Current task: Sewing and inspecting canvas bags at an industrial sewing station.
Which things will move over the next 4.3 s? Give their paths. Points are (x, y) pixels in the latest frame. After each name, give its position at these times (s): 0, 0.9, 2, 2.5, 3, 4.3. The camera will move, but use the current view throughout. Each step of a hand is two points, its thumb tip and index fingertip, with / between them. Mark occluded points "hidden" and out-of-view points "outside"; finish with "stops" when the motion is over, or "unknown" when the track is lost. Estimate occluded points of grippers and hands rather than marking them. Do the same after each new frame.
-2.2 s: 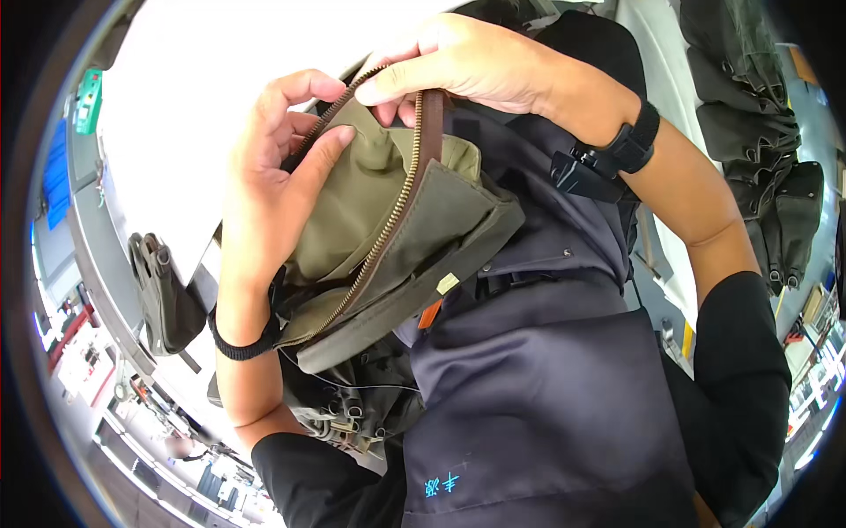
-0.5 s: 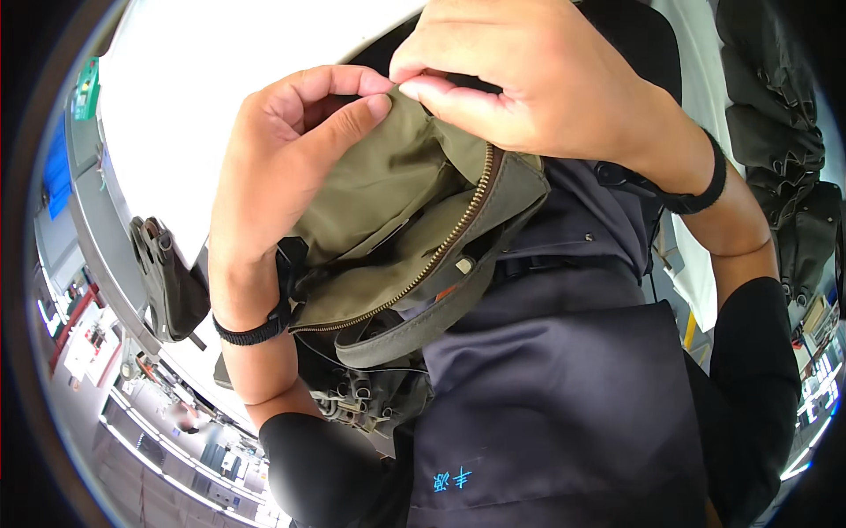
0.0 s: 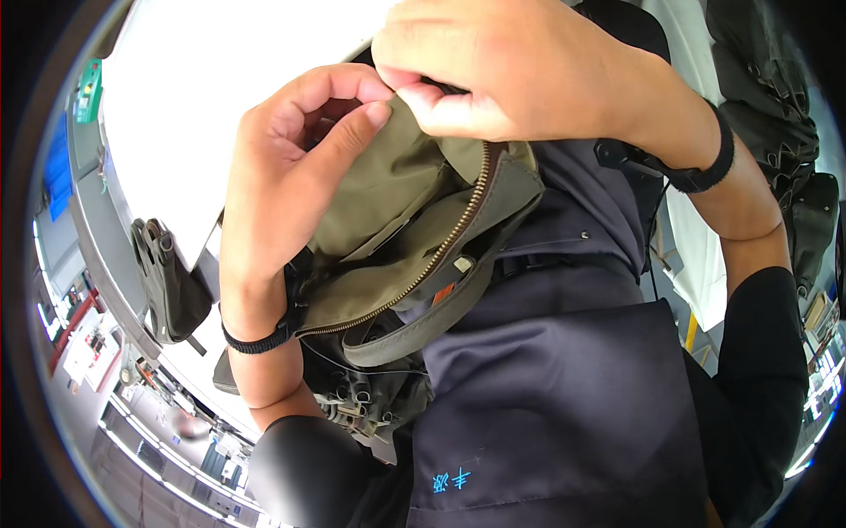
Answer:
olive canvas bag with brown zipper: (407, 231) (409, 233) (419, 220) (412, 219) (406, 214) (423, 207)
left hand: (377, 108)/(383, 99) (380, 112)/(383, 93) (382, 105)/(385, 87) (398, 111)/(386, 74) (385, 113)/(373, 84) (401, 91)/(394, 86)
right hand: (415, 91)/(424, 72) (425, 104)/(448, 89) (434, 81)/(431, 81) (424, 85)/(401, 60) (413, 61)/(409, 67) (404, 49)/(421, 71)

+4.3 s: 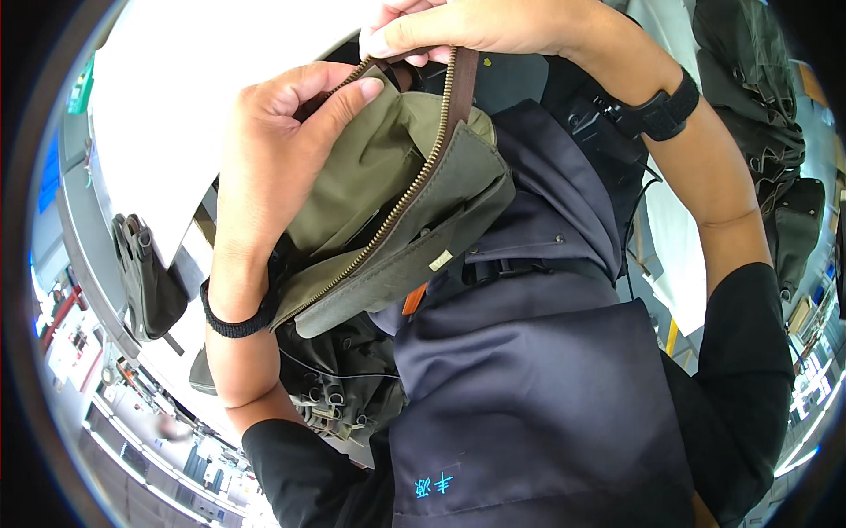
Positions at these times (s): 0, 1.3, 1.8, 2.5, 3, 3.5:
olive canvas bag with brown zipper: (390, 205) (392, 195) (391, 188) (374, 194) (381, 197) (386, 207)
left hand: (373, 89)/(367, 85) (381, 71)/(378, 82) (372, 95)/(378, 71) (342, 91)/(338, 82) (358, 99)/(360, 90) (361, 111)/(358, 94)
right hand: (376, 47)/(392, 69) (387, 42)/(402, 66) (394, 49)/(390, 58) (420, 53)/(397, 51) (414, 63)/(399, 56) (389, 84)/(387, 84)

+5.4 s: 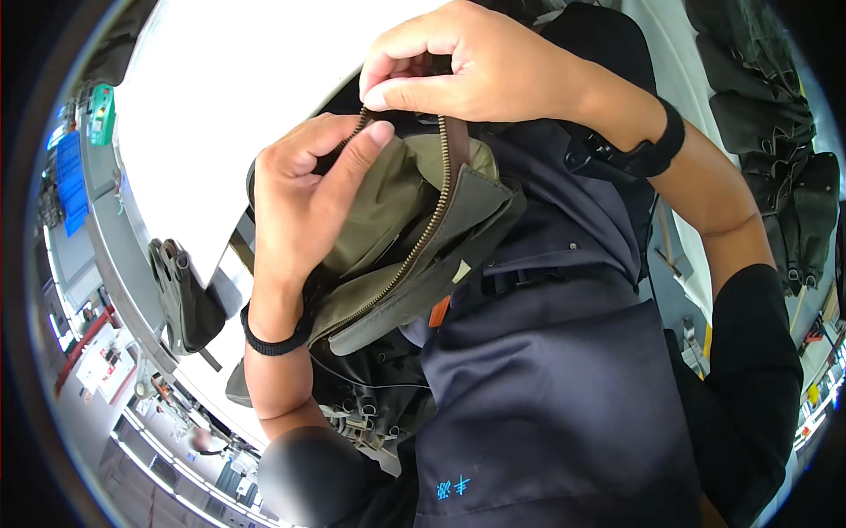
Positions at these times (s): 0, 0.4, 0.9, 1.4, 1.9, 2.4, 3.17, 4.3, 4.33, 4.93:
olive canvas bag with brown zipper: (403, 235) (353, 255) (146, 334) (163, 94) (165, 121) (156, 103) (181, 135) (72, 240) (77, 188) (166, 55)
left hand: (379, 132)/(370, 133) (347, 153)/(346, 143) unknown
right hand: (380, 104)/(384, 95) (391, 160)/(393, 135) unknown

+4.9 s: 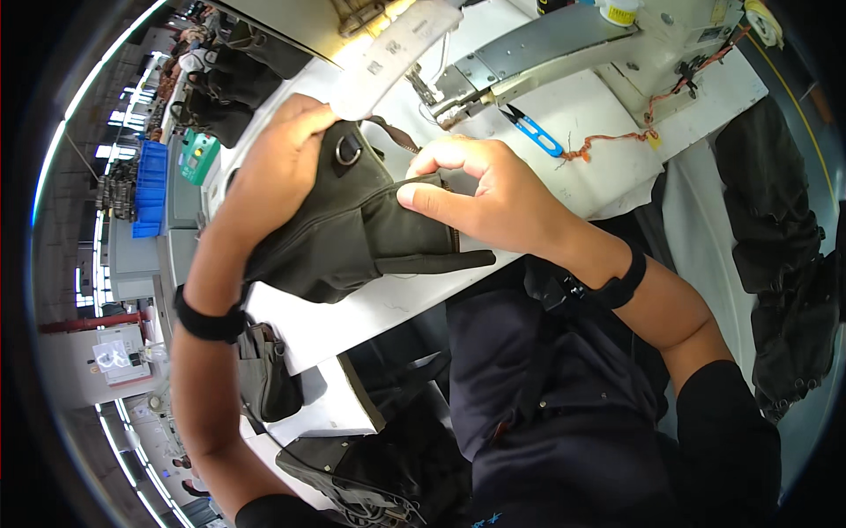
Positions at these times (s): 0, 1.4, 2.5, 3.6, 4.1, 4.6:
olive canvas bag with brown zipper: (350, 224) (339, 246) (356, 231) (413, 166) (383, 169) (381, 155)
left hand: (311, 129)/(341, 111) (335, 163)/(326, 169) (385, 98)/(375, 114) (428, 248)/(398, 152) (462, 202)/(427, 131) (456, 188)/(428, 124)
right hand: (410, 203)/(420, 192) (416, 193)/(393, 153) (433, 159)/(430, 156) (470, 127)/(465, 147) (466, 132)/(462, 146) (462, 118)/(489, 149)

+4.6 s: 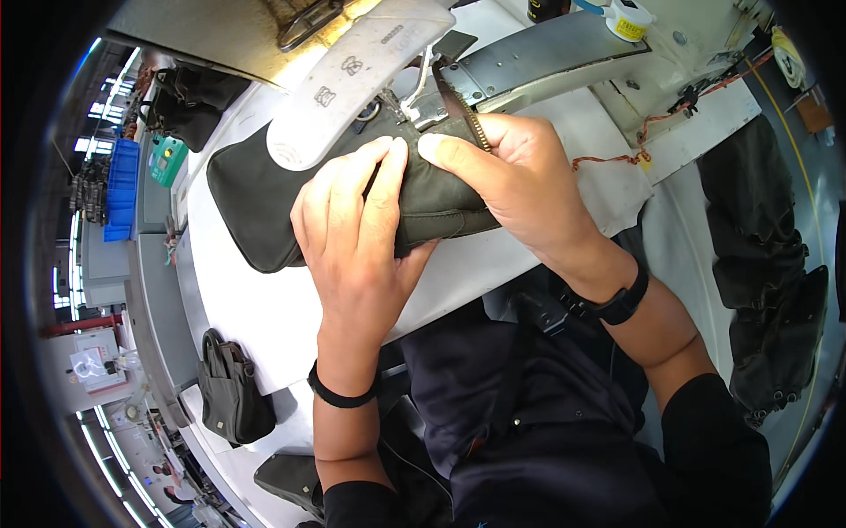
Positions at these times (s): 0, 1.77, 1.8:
olive canvas bag with brown zipper: (344, 185) (327, 177) (325, 176)
left hand: (429, 220)/(398, 150) (413, 215)/(414, 144) (413, 215)/(415, 144)
right hand: (438, 143)/(468, 179) (425, 102)/(431, 85) (423, 100)/(429, 87)

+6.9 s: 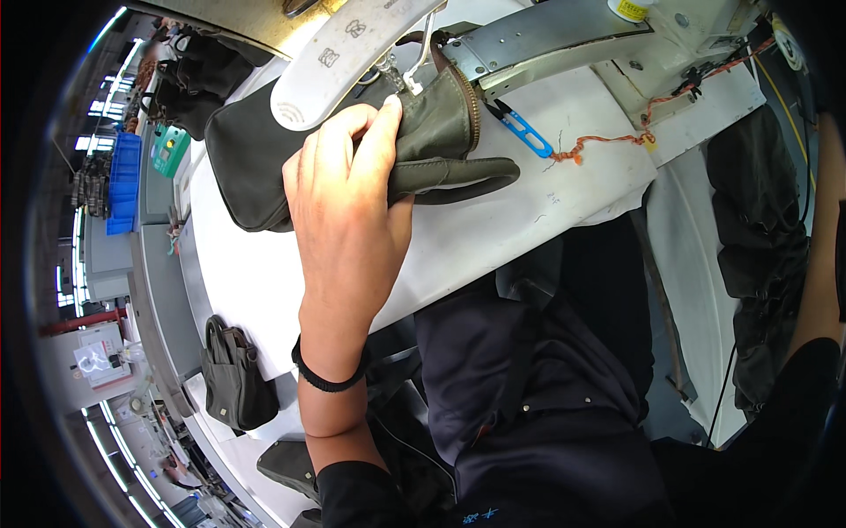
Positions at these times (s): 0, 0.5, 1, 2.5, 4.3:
olive canvas bag with brown zipper: (337, 152) (344, 147) (339, 156) (346, 152) (366, 131)
left hand: (384, 189)/(397, 106) (408, 192)/(410, 104) (450, 204)/(395, 113) (410, 196)/(394, 101) (442, 190)/(383, 99)

